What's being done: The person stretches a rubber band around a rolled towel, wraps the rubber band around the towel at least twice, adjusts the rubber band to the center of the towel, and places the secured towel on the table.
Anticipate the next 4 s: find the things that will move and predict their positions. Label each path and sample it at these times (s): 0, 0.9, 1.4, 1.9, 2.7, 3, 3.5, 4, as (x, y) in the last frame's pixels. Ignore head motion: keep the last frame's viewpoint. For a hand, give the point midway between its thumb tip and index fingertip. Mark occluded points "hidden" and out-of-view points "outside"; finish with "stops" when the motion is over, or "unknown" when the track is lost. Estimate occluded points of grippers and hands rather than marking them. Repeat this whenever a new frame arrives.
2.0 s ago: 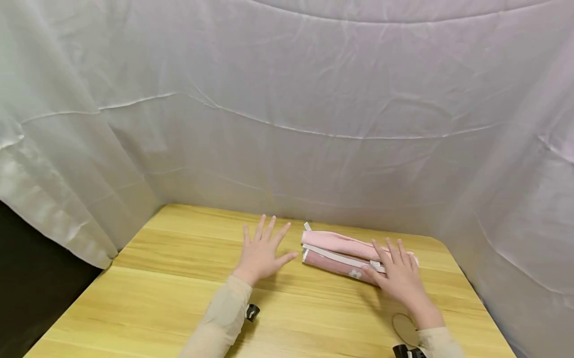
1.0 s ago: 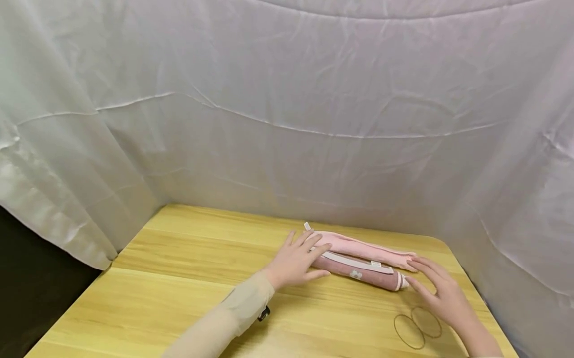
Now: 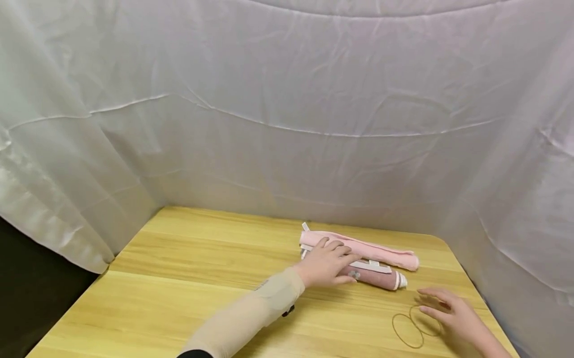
mauve rolled towel with white trim: (353, 270) (352, 269) (352, 269) (349, 275) (338, 276) (334, 276) (327, 274) (317, 268)
thin brown rubber band: (424, 320) (424, 320) (424, 320) (424, 324) (426, 326) (427, 323) (425, 318) (407, 282)
left hand: (360, 268) (375, 277) (374, 278) (369, 279) (356, 276) (354, 274) (346, 269) (335, 260)
right hand: (421, 298) (422, 305) (422, 311) (426, 317) (428, 310) (429, 306) (428, 299) (411, 273)

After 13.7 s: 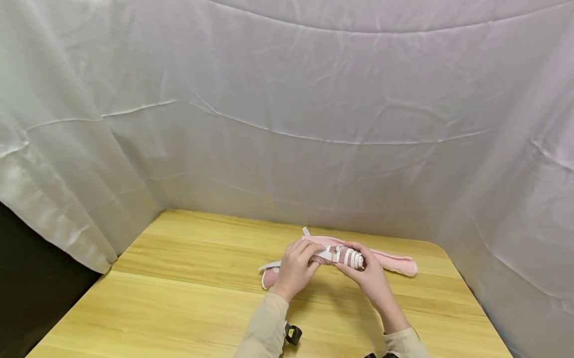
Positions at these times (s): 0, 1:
left hand: (324, 254) (338, 258)

